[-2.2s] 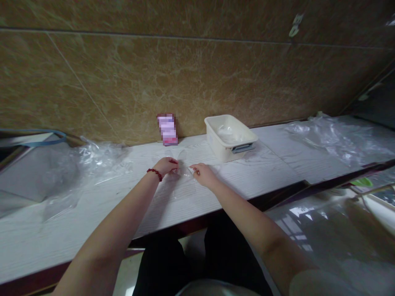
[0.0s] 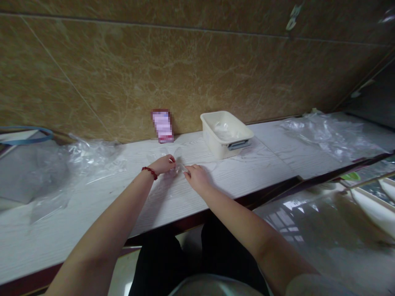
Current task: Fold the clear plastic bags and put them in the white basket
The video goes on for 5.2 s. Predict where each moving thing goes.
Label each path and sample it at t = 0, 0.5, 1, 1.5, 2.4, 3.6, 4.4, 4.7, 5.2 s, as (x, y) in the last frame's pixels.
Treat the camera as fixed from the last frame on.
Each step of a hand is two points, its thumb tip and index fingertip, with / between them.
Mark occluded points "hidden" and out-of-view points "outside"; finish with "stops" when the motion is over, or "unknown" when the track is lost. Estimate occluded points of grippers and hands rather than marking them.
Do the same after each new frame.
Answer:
clear plastic bag: (176, 173) (175, 174) (176, 175) (176, 175) (176, 176) (169, 180) (165, 192) (164, 193) (161, 196)
left hand: (176, 166)/(176, 164) (171, 164)/(174, 164) (174, 167)/(175, 164) (172, 167)/(174, 163) (178, 173)/(181, 166) (162, 212)/(164, 197) (150, 232)/(154, 224) (146, 233)/(150, 227) (139, 233)/(145, 226)
right hand: (185, 173)/(185, 168) (185, 176)/(182, 173) (186, 173)/(184, 170) (183, 174)/(182, 167) (182, 176)/(182, 166) (185, 192)/(183, 177) (189, 219)/(185, 209) (190, 219)/(182, 203) (184, 204)/(173, 199)

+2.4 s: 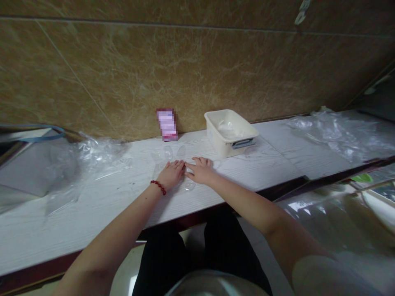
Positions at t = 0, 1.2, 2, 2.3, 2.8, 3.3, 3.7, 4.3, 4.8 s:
clear plastic bag: (180, 173) (173, 178) (169, 189) (168, 190) (166, 192) (165, 191) (168, 181) (168, 179) (168, 178)
left hand: (183, 171)/(185, 164) (167, 208)/(168, 194) (156, 227)/(159, 219) (152, 228)/(155, 222) (145, 227)/(151, 221) (149, 216)/(153, 210) (153, 178)/(153, 180) (156, 174)/(152, 173) (148, 182)/(138, 177)
right hand: (186, 174)/(186, 164) (189, 189)/(187, 174) (193, 216)/(189, 206) (194, 216)/(186, 200) (188, 201)/(177, 196) (186, 197)/(181, 195) (182, 172)/(184, 174) (181, 170)/(183, 169) (181, 169)/(184, 169)

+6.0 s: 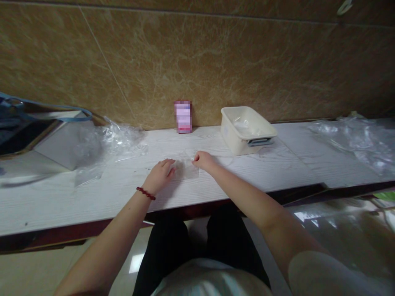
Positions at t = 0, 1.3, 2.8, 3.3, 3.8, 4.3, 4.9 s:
clear plastic bag: (181, 169) (181, 171) (181, 169) (186, 169) (183, 161) (182, 157) (185, 159)
left hand: (174, 170)/(175, 162) (181, 168)/(182, 159) (191, 185)/(186, 171) (183, 171)/(186, 161) (172, 150)/(183, 148) (175, 148)/(181, 149) (177, 155)/(182, 152)
right hand: (194, 163)/(195, 162) (183, 163)/(181, 158) (197, 178)/(199, 179) (194, 169)/(191, 156) (200, 147)/(194, 150) (190, 152)/(190, 153) (193, 151)/(192, 151)

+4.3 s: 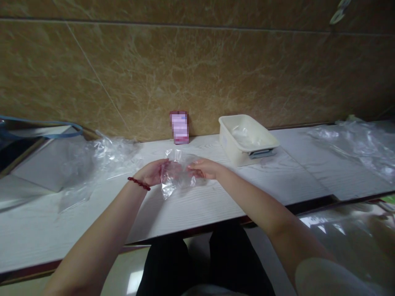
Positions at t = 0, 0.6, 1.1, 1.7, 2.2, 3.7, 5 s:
clear plastic bag: (179, 172) (182, 173) (184, 171) (185, 170) (185, 164) (183, 163) (183, 161)
left hand: (171, 162)/(178, 163) (174, 169)/(179, 166) (173, 167)/(176, 162) (171, 161)/(174, 164) (177, 166)/(176, 161) (176, 169)/(177, 159) (176, 166)/(173, 152)
right hand: (188, 167)/(187, 168) (191, 164)/(190, 164) (193, 163)/(190, 160) (193, 162)/(196, 161) (192, 156)/(197, 153) (195, 161)/(190, 150) (192, 164)/(193, 149)

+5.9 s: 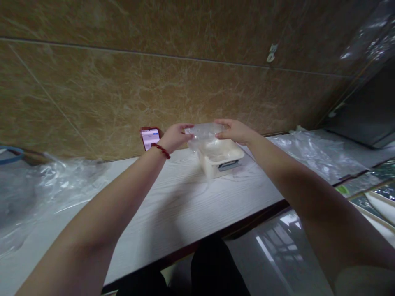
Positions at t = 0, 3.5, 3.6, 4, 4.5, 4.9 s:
clear plastic bag: (204, 135) (214, 153) (215, 154) (212, 153) stops
left hand: (195, 137)/(194, 127) (210, 140)/(212, 136) (210, 135)/(210, 131) (195, 137)/(195, 132) (154, 176)/(157, 171) (129, 194)/(133, 185)
right hand: (215, 137)/(213, 122) (219, 145)/(210, 145) (216, 148)/(205, 149) (217, 151)/(207, 151) (205, 136)/(201, 135) (169, 185)/(164, 185)

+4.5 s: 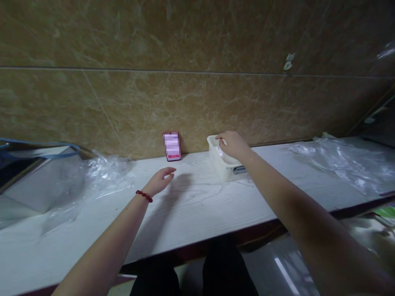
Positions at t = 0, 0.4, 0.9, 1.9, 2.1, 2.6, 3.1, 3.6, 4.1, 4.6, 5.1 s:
clear plastic bag: hidden (99, 175) (102, 173) (96, 170) (101, 182) (139, 221) (147, 224) (172, 182) (162, 155) (169, 186) (170, 194)
left hand: (174, 174)/(176, 171) (152, 188)/(155, 181) (110, 181)/(90, 172) (102, 154)/(99, 154) (120, 166)/(120, 166) (160, 190)/(158, 190) (158, 188)/(163, 181) (159, 160)/(158, 161) (152, 134)/(152, 133) (165, 202)/(168, 203) (166, 203)/(167, 205)
right hand: (221, 140)/(216, 139) (186, 183)/(181, 183) (187, 184)/(183, 185) (188, 183)/(184, 183) (186, 184)/(183, 181) (157, 196)/(154, 179) (164, 190)/(164, 187) (172, 158)/(173, 156) (171, 134)/(171, 133) (185, 197)/(184, 196) (185, 211)/(183, 205)

